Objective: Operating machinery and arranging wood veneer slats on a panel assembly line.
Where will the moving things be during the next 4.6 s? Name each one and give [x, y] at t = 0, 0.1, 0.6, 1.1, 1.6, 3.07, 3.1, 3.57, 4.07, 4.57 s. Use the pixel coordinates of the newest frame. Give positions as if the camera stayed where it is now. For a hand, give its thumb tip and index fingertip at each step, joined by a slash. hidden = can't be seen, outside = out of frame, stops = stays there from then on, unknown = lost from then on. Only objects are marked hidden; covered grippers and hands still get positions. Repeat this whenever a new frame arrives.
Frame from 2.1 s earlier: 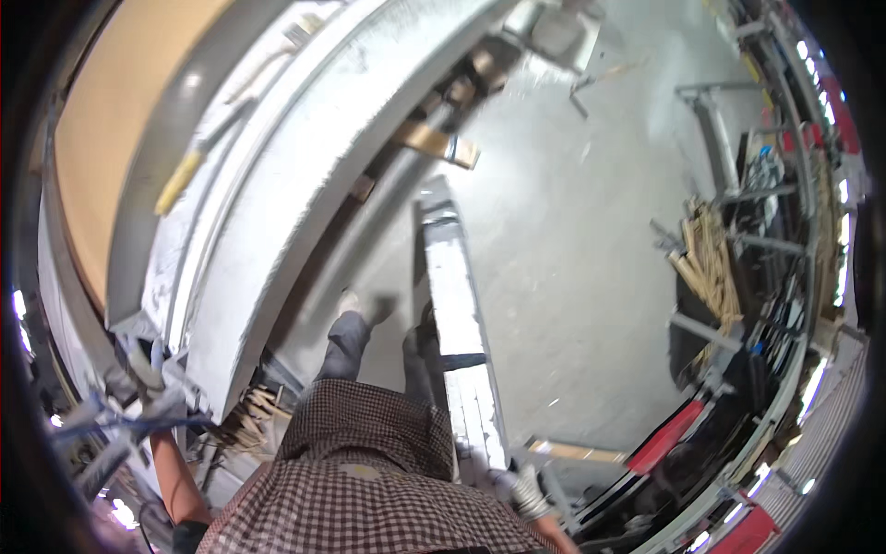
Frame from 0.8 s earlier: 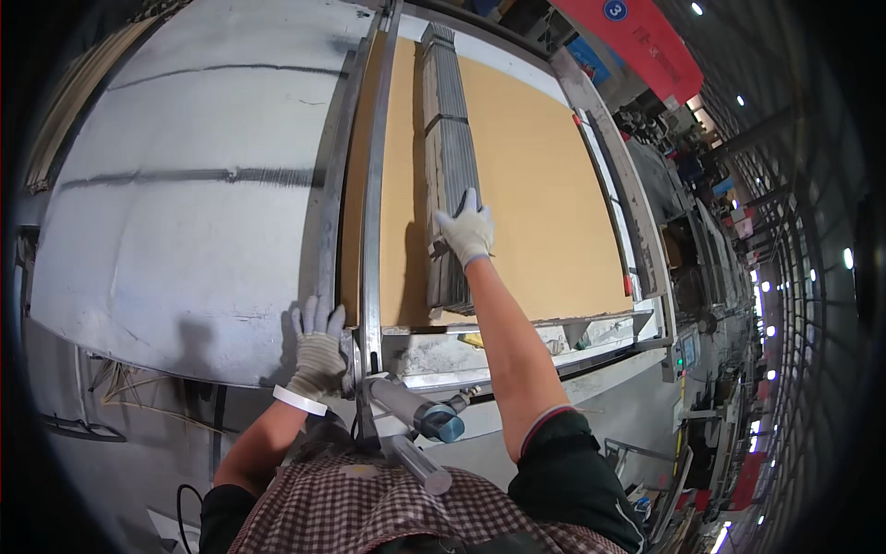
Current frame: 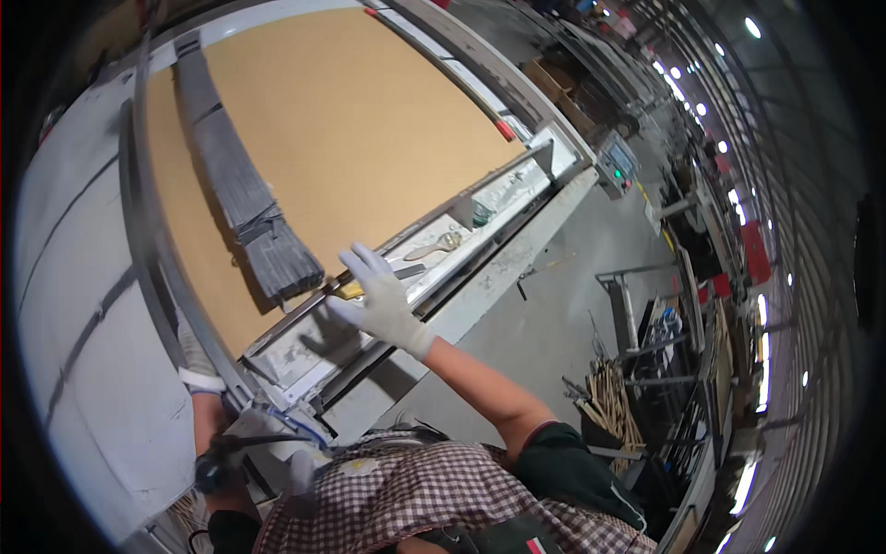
dark metal bar with red ends: [446, 66] [446, 66] [446, 66] [446, 66] [446, 66] [446, 66] [446, 66] [446, 66] [455, 69] [485, 76]
left hand: [185, 299]/[203, 284] [185, 306]/[203, 292] [252, 480]/[243, 476] [512, 298]/[498, 293] [518, 256]/[507, 256] [181, 354]/[181, 354] [181, 354]/[182, 354] [181, 355]/[182, 354] [193, 328]/[203, 323] [388, 224]/[361, 216]
right hand: [334, 300]/[348, 253] [382, 313]/[393, 277] [517, 267]/[513, 254] [589, 225]/[587, 220] [578, 180]/[576, 170] [517, 149]/[523, 151] [517, 149]/[523, 151] [523, 151]/[525, 154] [504, 137]/[499, 135] [564, 165]/[563, 153]

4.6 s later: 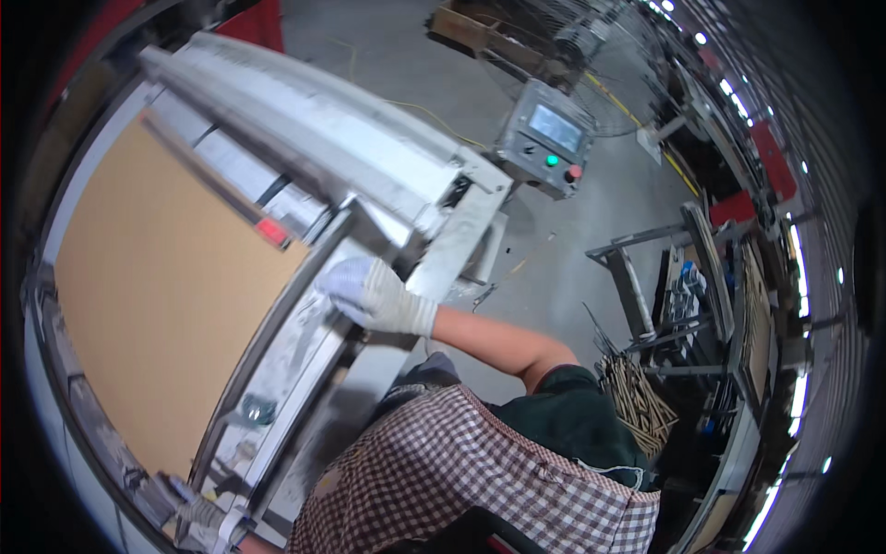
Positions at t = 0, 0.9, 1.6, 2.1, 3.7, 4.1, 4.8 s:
bunch of long tan offcut strips: hidden hidden hidden hidden [141, 522] [141, 522] [134, 498]
left hand: [175, 480]/[159, 477] [291, 326]/[273, 289] unknown
right hand: [343, 297]/[327, 279] [573, 143]/[583, 130] [423, 351]/[406, 327] [343, 451]/[328, 433] [327, 537]/[315, 532] [174, 509]/[156, 501] [182, 508]/[178, 499]

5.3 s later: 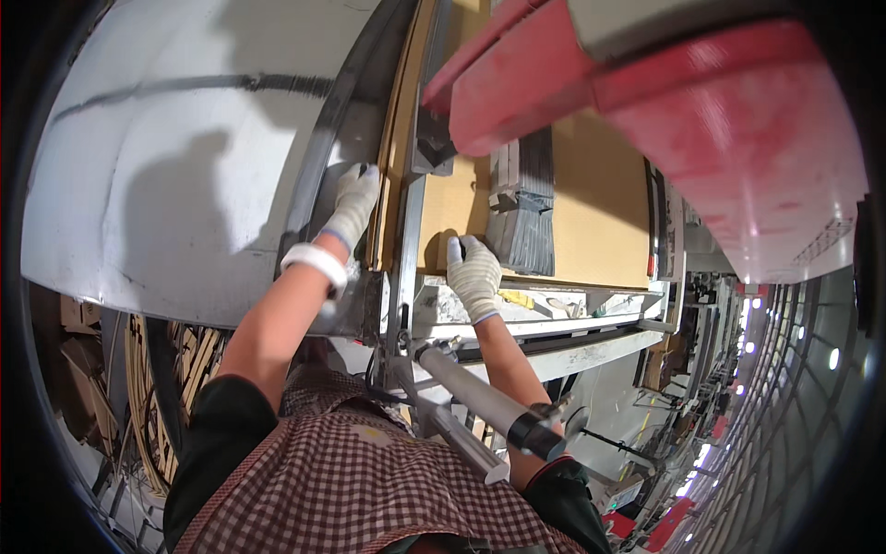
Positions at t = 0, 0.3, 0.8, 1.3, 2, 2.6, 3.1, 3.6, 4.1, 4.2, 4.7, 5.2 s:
bunch of long tan offcut strips: [395, 125] [407, 106] [404, 101] [411, 92] [226, 240] [344, 50] [400, 25] [242, 149] [152, 433] [131, 433] [115, 368] hidden
left hand: [374, 167]/[375, 171] [394, 125]/[381, 147] [383, 151]/[371, 147] [404, 106]/[424, 126] [297, 360]/[290, 329] [341, 93]/[335, 104] [410, 79]/[405, 91] [204, 316]/[188, 267] [220, 534]/[184, 502] [217, 543]/[181, 512] [149, 537]/[130, 523] unknown
right hand: [456, 239]/[463, 242] [458, 244]/[464, 251] [460, 239]/[465, 245] [453, 240]/[460, 245] [456, 229]/[466, 232] [455, 233]/[461, 244] [456, 234]/[458, 240] [483, 259]/[489, 247] [180, 438]/[180, 428] [147, 440]/[147, 436] [92, 342]/[105, 327] unknown

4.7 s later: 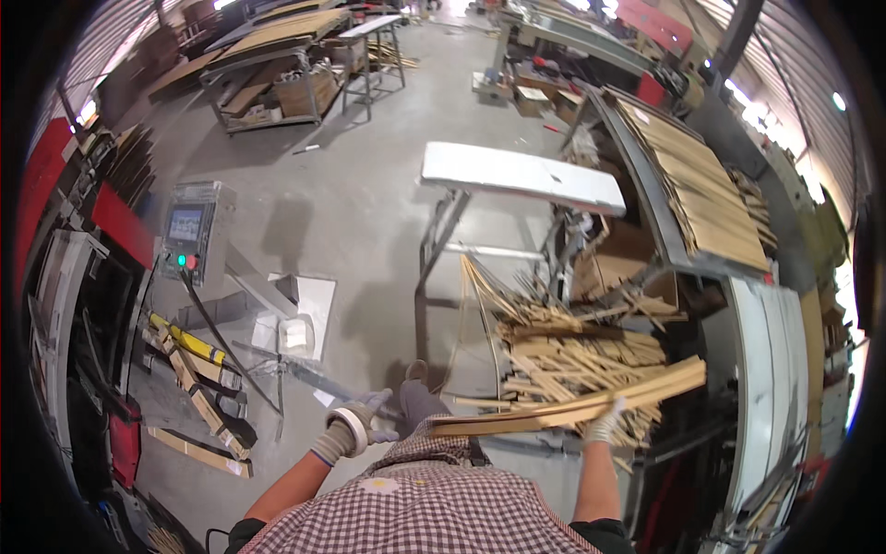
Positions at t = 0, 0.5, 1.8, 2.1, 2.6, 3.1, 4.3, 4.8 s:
red utility knife: hidden hidden hidden hidden [323, 44] [244, 77] [125, 137] [99, 146]
left hand: [396, 439]/[385, 391] [334, 224]/[324, 216] [365, 69]/[365, 72] [356, 69]/[356, 72] [324, 67]/[318, 71] [234, 79]/[234, 83] [114, 139]/[119, 137] [94, 153]/[96, 149]
right hand: [621, 398]/[608, 393] [389, 239]/[388, 242] [355, 71]/[354, 74] [359, 66]/[356, 68] [330, 41]/[320, 48] [249, 72]/[245, 79] [128, 138]/[128, 141] [99, 140]/[99, 144]

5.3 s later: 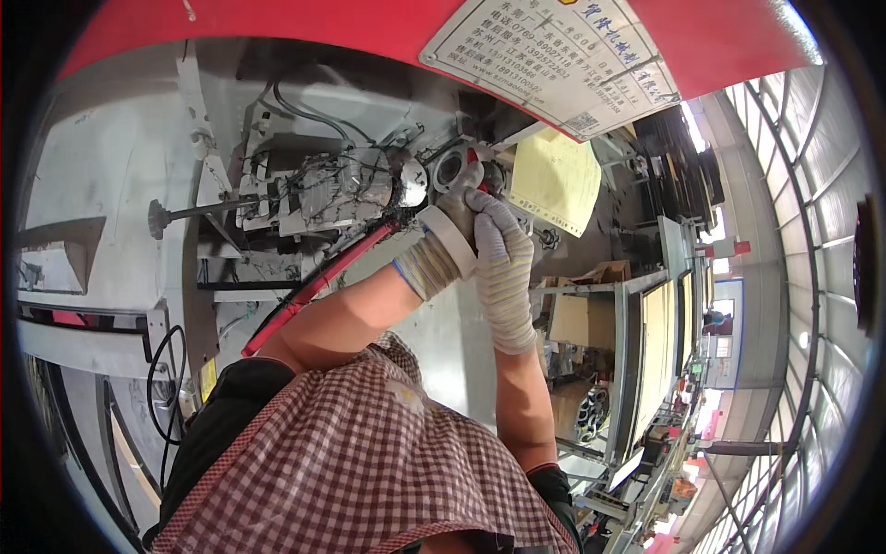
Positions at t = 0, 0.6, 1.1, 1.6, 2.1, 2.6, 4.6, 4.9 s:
red utility knife: [475, 180] [468, 187] [461, 183] [465, 180] [471, 177] [454, 180] [438, 275] [436, 313]
left hand: [474, 157]/[494, 167] [462, 170]/[481, 196] [458, 165]/[474, 192] [461, 160]/[478, 188] [461, 158]/[483, 185] [446, 164]/[467, 191] [419, 227]/[435, 241] [419, 267]/[426, 277]
right hand: [487, 218]/[473, 200] [463, 229]/[457, 213] [451, 225]/[447, 209] [458, 217]/[454, 199] [462, 215]/[458, 197] [447, 217]/[446, 198] [461, 300]/[441, 282] [465, 339]/[442, 317]

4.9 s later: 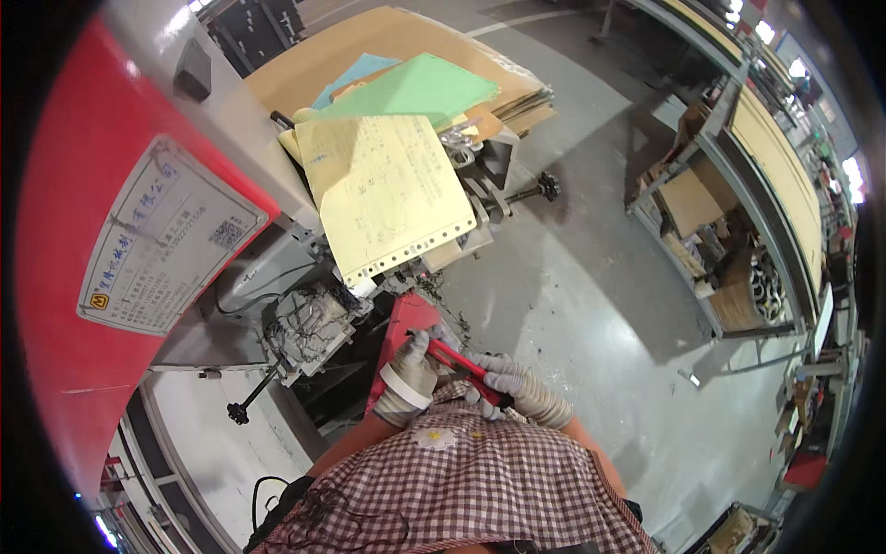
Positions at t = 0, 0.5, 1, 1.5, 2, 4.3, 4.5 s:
red utility knife: [457, 361] [471, 358] [453, 352] [433, 340] [393, 274] [385, 297] [432, 350]
left hand: [417, 331]/[438, 329] [408, 324]/[422, 320] [434, 331]/[441, 334] [410, 316]/[426, 315] [390, 262]/[401, 285] [381, 295]/[388, 301] [365, 308]/[378, 303]
right hand: [490, 375]/[467, 361] [491, 375]/[480, 378] [454, 362]/[450, 355] [440, 360]/[439, 356] [400, 313]/[397, 296] [396, 316]/[389, 303] [450, 349]/[431, 350]

